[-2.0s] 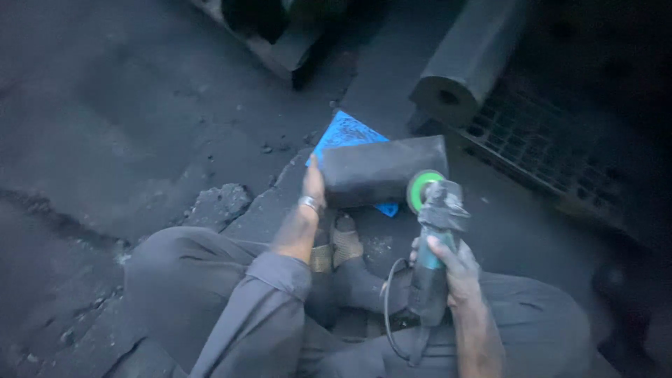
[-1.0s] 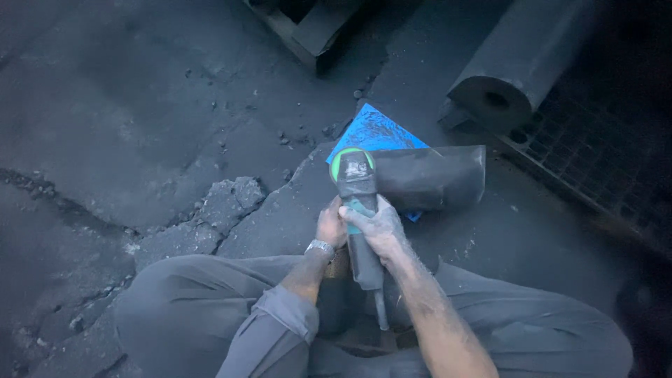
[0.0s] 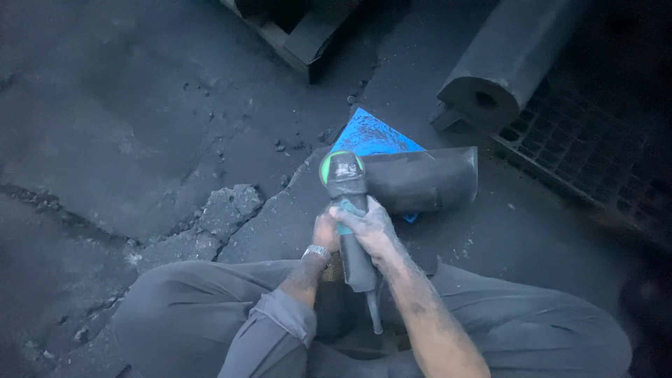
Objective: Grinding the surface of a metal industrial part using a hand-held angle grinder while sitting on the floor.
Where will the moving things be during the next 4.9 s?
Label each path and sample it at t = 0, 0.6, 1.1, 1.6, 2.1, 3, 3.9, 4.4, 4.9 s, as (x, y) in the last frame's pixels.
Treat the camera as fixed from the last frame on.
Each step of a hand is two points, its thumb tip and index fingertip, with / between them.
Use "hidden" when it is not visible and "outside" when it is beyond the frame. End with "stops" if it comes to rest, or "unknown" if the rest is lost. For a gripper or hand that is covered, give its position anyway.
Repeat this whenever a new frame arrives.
angle grinder with green disc: (351, 213) (415, 205) (359, 211) (463, 201) (433, 203) (600, 294) (573, 275) hidden hidden
dark D-shaped part with bore: (410, 181) (399, 178) (408, 177) (397, 181) (394, 177) (417, 173) (417, 166) (411, 194) (367, 161)
left hand: (343, 226)/(338, 213) (352, 213)/(337, 189) (349, 216)/(334, 197) (355, 214)/(341, 190) (352, 213)/(336, 189) (388, 193)/(360, 163) (394, 165)/(380, 135) (436, 144)/(436, 119) (409, 167)/(396, 153)
right hand: (334, 213)/(342, 201) (402, 197)/(406, 193) (344, 213)/(351, 199) (454, 190)/(452, 189) (420, 198)/(420, 193) (617, 292)/(592, 270) (600, 274)/(572, 255) unknown

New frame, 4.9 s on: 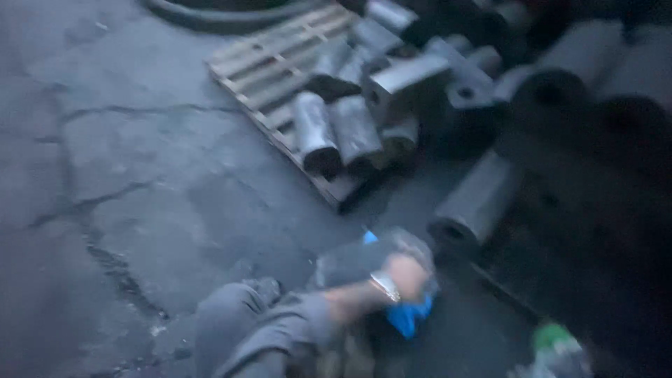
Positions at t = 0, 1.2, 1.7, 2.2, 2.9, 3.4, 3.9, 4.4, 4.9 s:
angle grinder with green disc: hidden outside outside outside outside outside outside (439, 366) (402, 323)
dark D-shaped part with bore: (373, 268) (395, 247) (403, 261) (403, 263) (402, 268) (403, 263) (400, 262) stops
blue square plate: (404, 310) (404, 310) (404, 310) (363, 278) (357, 282) stops
left hand: (404, 279)/(396, 266) (421, 286)/(403, 265) (397, 308)/(400, 281) (426, 300)/(412, 271) (380, 316)/(405, 276) (413, 316)/(416, 271) (415, 312)/(420, 281) outside (388, 348)/(405, 347)

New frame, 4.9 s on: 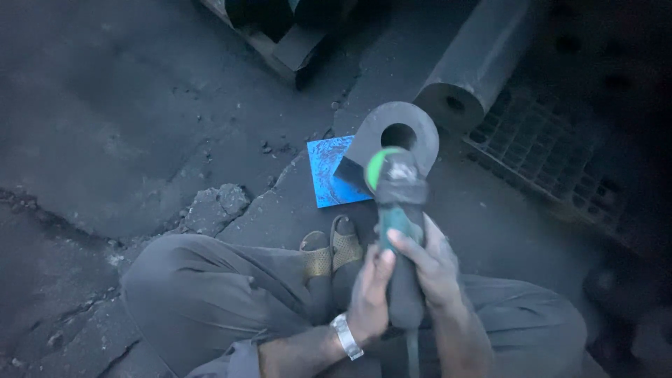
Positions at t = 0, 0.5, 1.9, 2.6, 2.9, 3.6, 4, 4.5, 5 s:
angle grinder with green disc: (400, 225) (416, 241) (395, 219) (386, 195) (385, 209) (415, 216) (422, 218) (524, 262) (491, 270)
left hand: (388, 258)/(404, 246) (400, 268)/(412, 258) (386, 247)/(401, 244) (369, 228)/(382, 220) (375, 236)/(390, 233) (401, 243)/(417, 240) (412, 244)/(424, 241) (428, 228)/(422, 188) (385, 190)/(390, 151)
right hand: (399, 233)/(394, 220) (412, 246)/(410, 233) (391, 224)/(390, 210) (378, 207)/(381, 192) (381, 212)/(381, 199) (414, 224)/(415, 211) (423, 224)/(419, 210) (540, 275)/(514, 244) (500, 281)/(478, 256)

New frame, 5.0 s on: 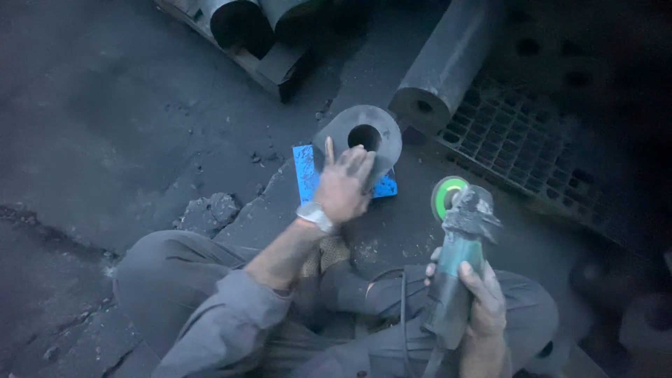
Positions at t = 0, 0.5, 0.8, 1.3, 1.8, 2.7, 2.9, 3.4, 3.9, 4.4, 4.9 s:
angle grinder with green disc: (460, 255) (427, 233) (423, 219) (421, 219) (419, 225) (413, 215) (390, 221) (376, 208) (377, 199) (382, 219) (417, 224)
left hand: (364, 188)/(366, 150) (340, 197)/(360, 162) (411, 250)/(399, 254) (420, 276)/(421, 268) (417, 268)/(425, 280) (409, 258)/(415, 273) (397, 263)/(411, 272) (382, 253)/(397, 267) (381, 243)/(395, 258) (384, 259)/(397, 273) (415, 267)/(408, 286)
right hand: (467, 263)/(449, 244) (429, 240)/(416, 223) (426, 224)/(414, 209) (421, 226)/(411, 210) (413, 232)/(406, 216) (407, 222)/(402, 207) (392, 230)/(391, 212) (378, 219)/(376, 207) (378, 207)/(374, 197) (382, 222)/(377, 212) (415, 227)/(405, 217)

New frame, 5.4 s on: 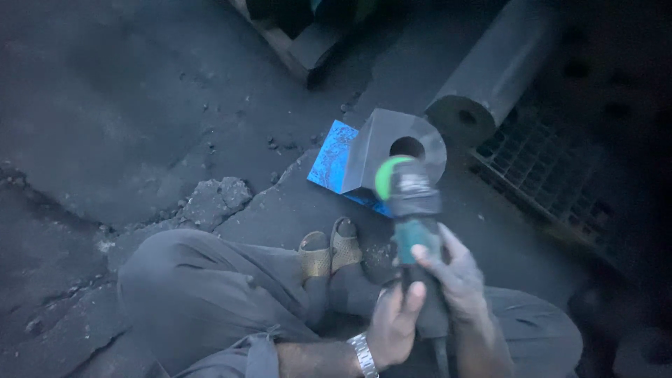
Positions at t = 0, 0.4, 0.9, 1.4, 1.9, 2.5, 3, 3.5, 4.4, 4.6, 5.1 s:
angle grinder with green disc: (416, 237) (409, 239) (409, 229) (413, 221) (416, 230) (447, 257) (433, 254) (513, 301) (465, 256) (453, 261) (463, 259)
dark D-shaped part with bore: (396, 153) (396, 153) (396, 153) (396, 153) (396, 153) (396, 153) (396, 153) (409, 162) (393, 178) stops
left hand: (417, 286)/(428, 288) (415, 292)/(426, 291) (413, 279)/(421, 297) (412, 270)/(418, 290) (419, 280)/(421, 295) (448, 306)/(442, 296) (431, 301)/(430, 294) (444, 212)/(417, 170) (433, 269)/(413, 253) (449, 306)/(444, 300) (458, 305)/(446, 306)
right hand: (416, 251)/(414, 231) (412, 254)/(409, 234) (410, 242)/(409, 222) (412, 235)/(408, 219) (418, 245)/(414, 224) (448, 266)/(436, 247) (433, 267)/(426, 242) (520, 311)/(503, 281) (463, 261)/(454, 249) (447, 264)/(444, 249) (455, 264)/(453, 247)

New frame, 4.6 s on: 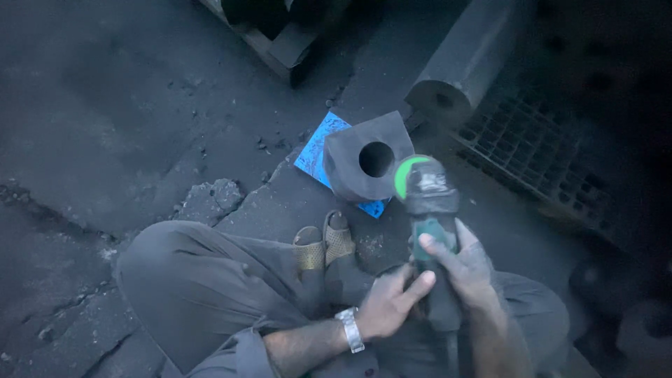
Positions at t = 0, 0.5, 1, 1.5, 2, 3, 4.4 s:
angle grinder with green disc: (433, 235) (442, 233) (426, 246) (451, 240) (445, 247) (485, 262) (434, 244)
left hand: (429, 276)/(428, 274) (439, 276)/(432, 281) (424, 289)/(421, 286) (447, 284)/(436, 282) (443, 291)/(434, 285) (403, 184)/(390, 164) (438, 297)/(433, 288)
right hand: (425, 237)/(424, 225) (432, 236)/(433, 222) (416, 250)/(419, 238) (441, 245)/(442, 234) (432, 254)/(435, 238) (485, 261)/(475, 249) (425, 250)/(430, 236)

